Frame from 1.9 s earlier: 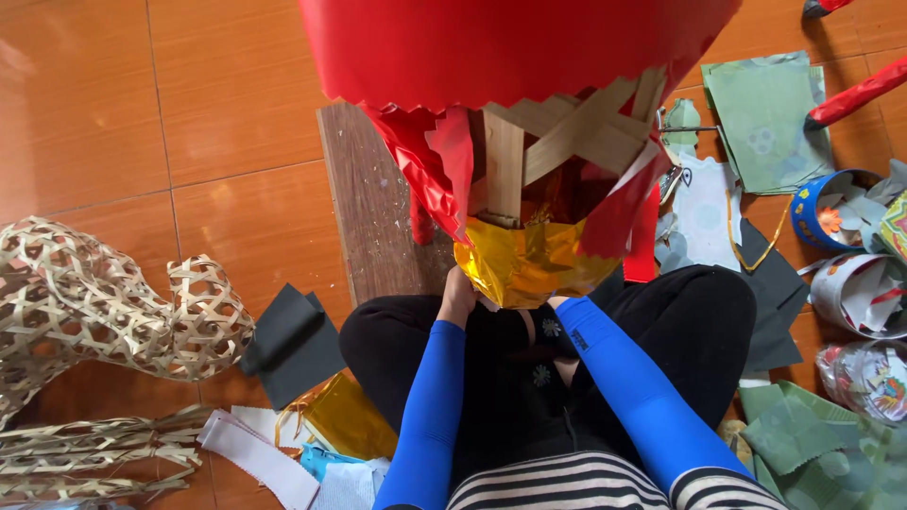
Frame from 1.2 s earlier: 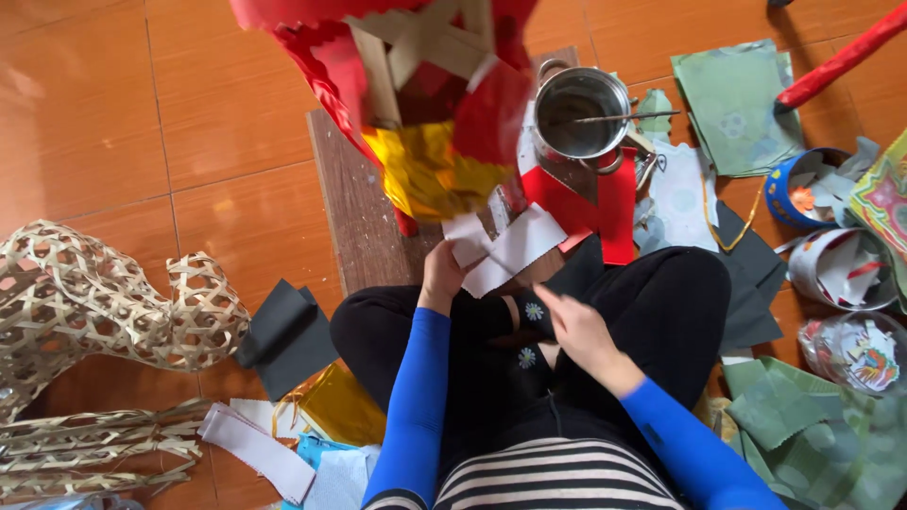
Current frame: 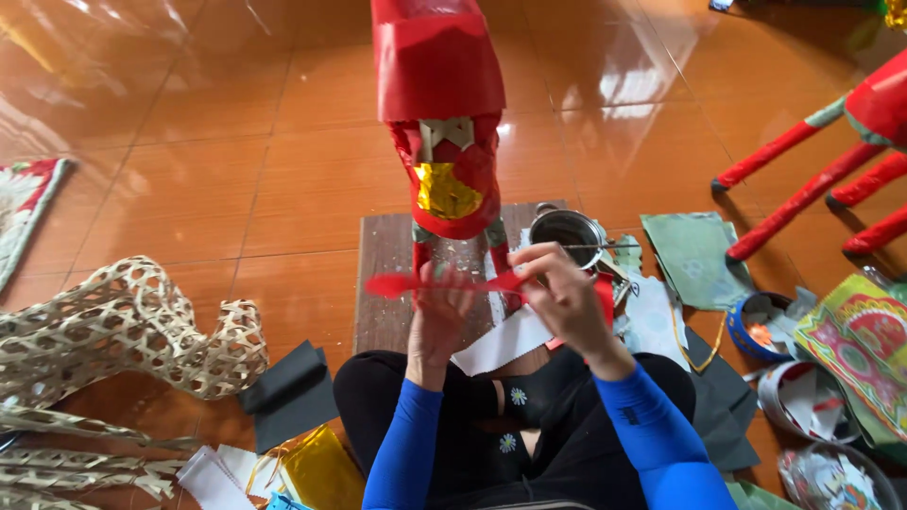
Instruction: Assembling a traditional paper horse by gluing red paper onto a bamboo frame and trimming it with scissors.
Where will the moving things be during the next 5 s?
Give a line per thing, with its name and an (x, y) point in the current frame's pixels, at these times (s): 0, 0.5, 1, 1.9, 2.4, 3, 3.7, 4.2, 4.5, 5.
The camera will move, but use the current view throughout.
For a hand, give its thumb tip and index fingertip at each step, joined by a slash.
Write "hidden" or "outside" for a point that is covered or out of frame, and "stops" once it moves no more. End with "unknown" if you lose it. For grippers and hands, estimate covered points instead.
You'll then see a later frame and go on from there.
red paper strip with white back: (444, 283) (423, 130) (428, 126) (441, 127) (441, 129) (438, 138) (437, 158) (452, 149) stops
left hand: (417, 304)/(433, 264) (325, 159)/(329, 147) (345, 119)/(354, 122) (351, 98)/(381, 108) (356, 103)/(385, 106) (360, 131)/(362, 96) (418, 199)/(404, 179) (432, 286)/(422, 274) (470, 350)/(466, 346) (479, 362)/(471, 357)
right hand: (521, 285)/(518, 285) (552, 111)/(546, 111) (515, 88)/(506, 105) (504, 83)/(485, 107) (500, 92)/(482, 112) (477, 122)/(493, 80) (466, 193)/(496, 136) (542, 311)/(536, 298) (559, 377)/(558, 367) (545, 388)/(552, 370)

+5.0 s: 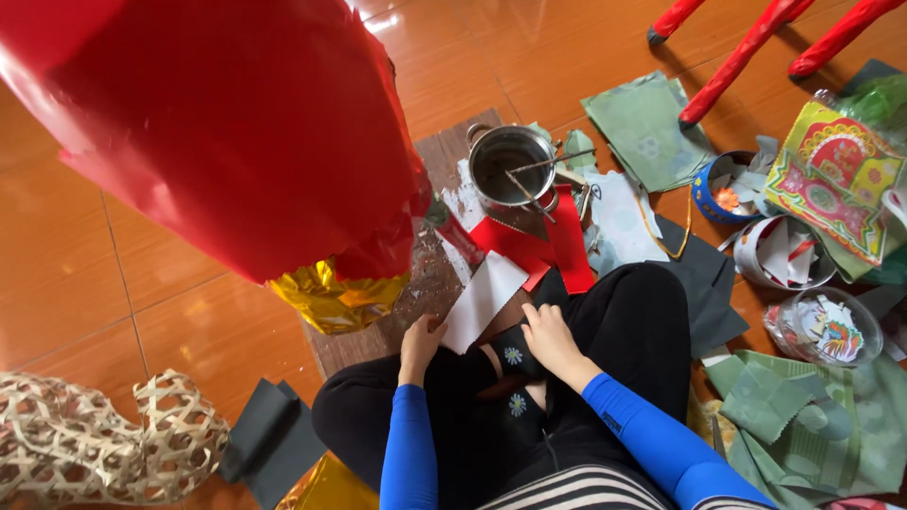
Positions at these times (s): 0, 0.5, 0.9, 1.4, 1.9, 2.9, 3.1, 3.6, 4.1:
red paper strip with white back: (483, 300) (481, 296) (480, 295) (453, 291) (414, 315) (391, 274) (383, 270) (390, 288) (422, 323)
glue brush: (527, 194) (527, 194) (516, 179) (496, 206) (517, 236) (428, 326) (441, 322) hidden hidden
left hand: (447, 328)/(437, 322) (451, 328)/(441, 319) (440, 322)/(440, 319) (425, 323)/(416, 315) (413, 308)/(409, 301) (417, 300)/(418, 301) (409, 293)/(411, 297) (406, 293)/(403, 298) (422, 297)/(428, 296)
right hand: (521, 330)/(521, 310) (514, 324)/(513, 318) (528, 205)/(523, 183) (521, 243)/(518, 228) (544, 259)/(533, 255) (480, 347)/(470, 333) (491, 348)/(476, 338) (475, 312)/(464, 298) (422, 282)/(429, 260)

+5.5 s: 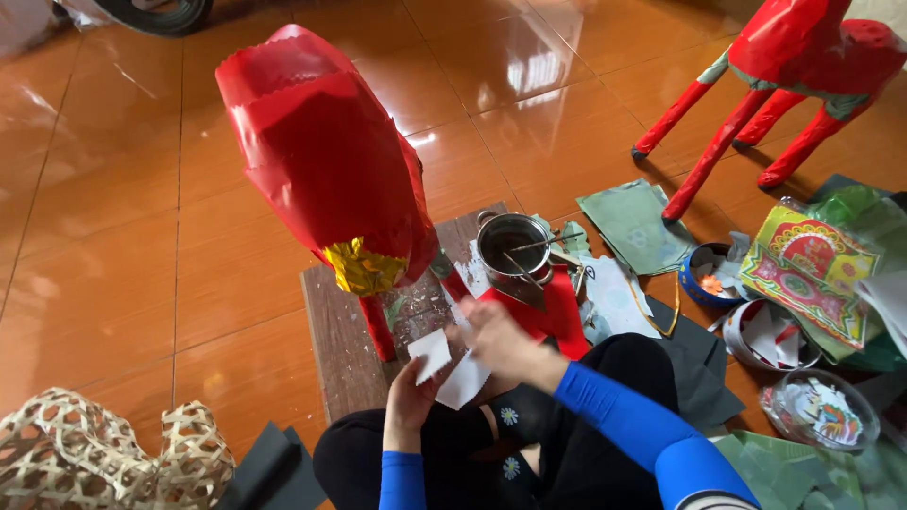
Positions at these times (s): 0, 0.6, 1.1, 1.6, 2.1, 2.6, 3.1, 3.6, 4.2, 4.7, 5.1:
red paper horse with gold muzzle: (347, 177) (347, 177) (347, 177) (347, 177) (347, 177) (331, 185) (327, 187) (340, 184) (328, 196) stops
red paper strip with white back: (437, 344) (370, 394) (346, 269) (326, 222) (331, 230) (335, 236) (337, 239) (349, 238) (332, 260) (332, 256) (341, 254)
left hand: (414, 361)/(424, 356) (352, 393)/(377, 339) (240, 339)/(229, 325) (237, 265)/(237, 250) (266, 242)/(240, 234) (291, 225)/(262, 212) (317, 227)/(291, 209) (316, 233)/(302, 210) (205, 266)/(277, 197) (220, 248)/(289, 198) (327, 280)/(299, 228)
right hand: (481, 336)/(469, 333) (410, 386)/(406, 381) (445, 239)/(437, 228) (407, 204)/(397, 197) (394, 206)/(385, 203) (384, 214)/(378, 210) (379, 214)/(372, 206) (377, 221)/(367, 195) (398, 211)/(345, 182) (411, 201)/(348, 182) (399, 247)/(373, 204)

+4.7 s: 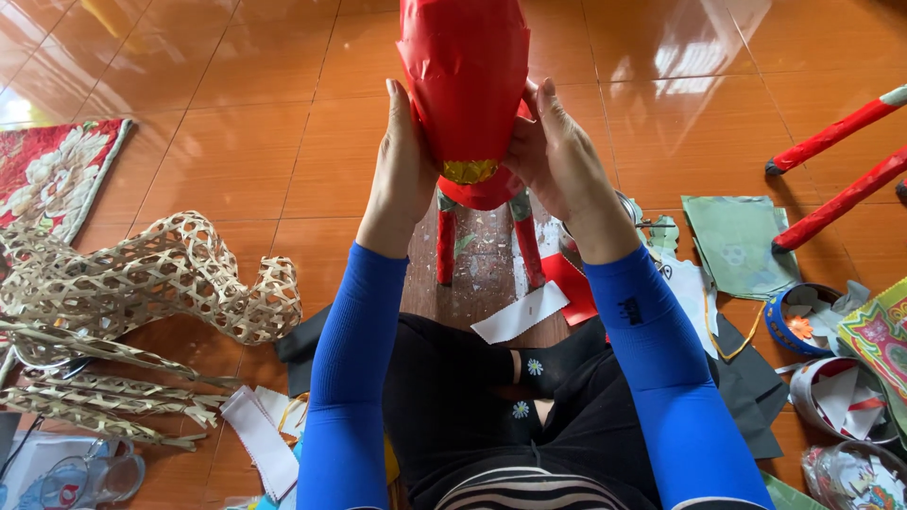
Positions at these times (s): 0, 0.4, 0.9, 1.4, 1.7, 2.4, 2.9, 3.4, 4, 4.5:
red paper horse with gold muzzle: (466, 102) (472, 98) (471, 99) (471, 97) (471, 92) (465, 85) (474, 80) (468, 89) (460, 94) (455, 90)
red paper strip with white back: (466, 130) (472, 133) (465, 136) (456, 136) (458, 133) (455, 129) (467, 126) (463, 130) (454, 148) (450, 142)
left hand: (390, 91)/(446, 76) (458, 145)/(446, 102) (461, 149)/(457, 104) (467, 152)/(472, 114) (472, 150)/(477, 110) (450, 149)/(462, 111) (449, 147)/(459, 109) (397, 90)/(434, 81) (416, 83)/(430, 63) (412, 78)/(420, 63)
right hand: (555, 89)/(500, 70) (526, 137)/(512, 100) (511, 154)/(532, 106) (469, 176)/(463, 156) (473, 183)/(461, 188) (481, 179)/(489, 138) (483, 167)/(481, 141) (525, 138)/(505, 129) (510, 106)/(512, 61) (529, 105)/(526, 63)

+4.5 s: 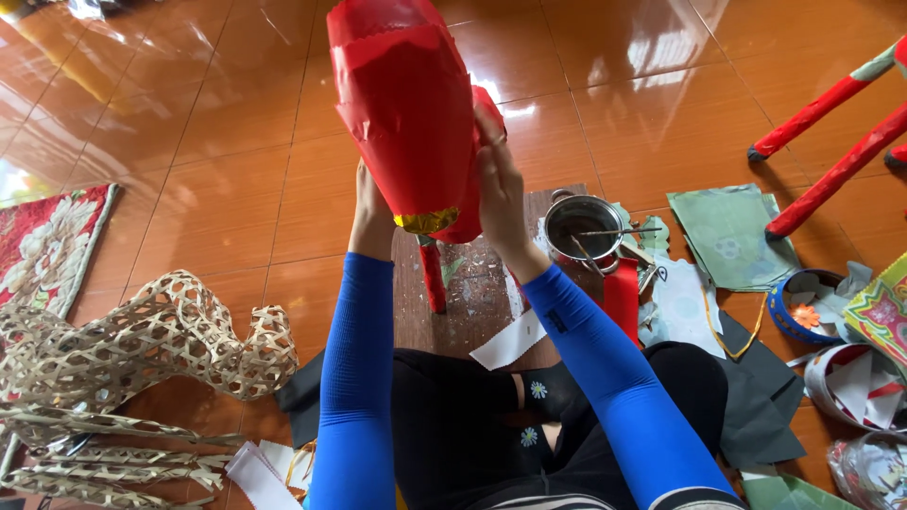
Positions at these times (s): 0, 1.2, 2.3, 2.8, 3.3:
red paper horse with gold muzzle: (415, 130) (356, 194) (427, 193) (433, 209) (438, 218)
red paper strip with white back: (418, 181) (323, 245) hidden hidden hidden
left hand: (364, 133)/(373, 115) (499, 293)/(474, 270) (377, 334)/(388, 300) (328, 274)/(322, 250) (218, 509)/(213, 500)
right hand: (484, 147)/(476, 106) (563, 322)/(555, 316) (504, 374)/(500, 339) (494, 304)/(479, 304) (551, 375)/(552, 362)

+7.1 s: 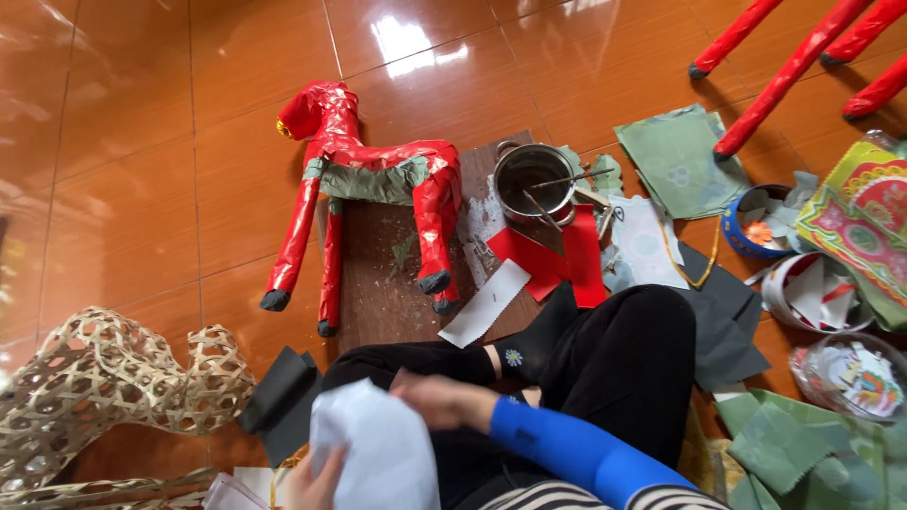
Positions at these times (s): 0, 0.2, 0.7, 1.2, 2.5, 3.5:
large white paper sheet: (374, 450) (417, 403) (472, 355) (481, 353) (477, 401) (465, 369)
left hand: (351, 441)/(349, 438) (389, 381)/(393, 382) (453, 344)/(452, 335) (457, 359)/(445, 317) (459, 375)/(458, 370) (390, 377)/(387, 356)
right hand: (406, 389)/(391, 410) (441, 332)/(432, 335) (462, 332)/(466, 327) (476, 303)/(481, 321) (453, 368)/(452, 352) (553, 262)/(546, 272)

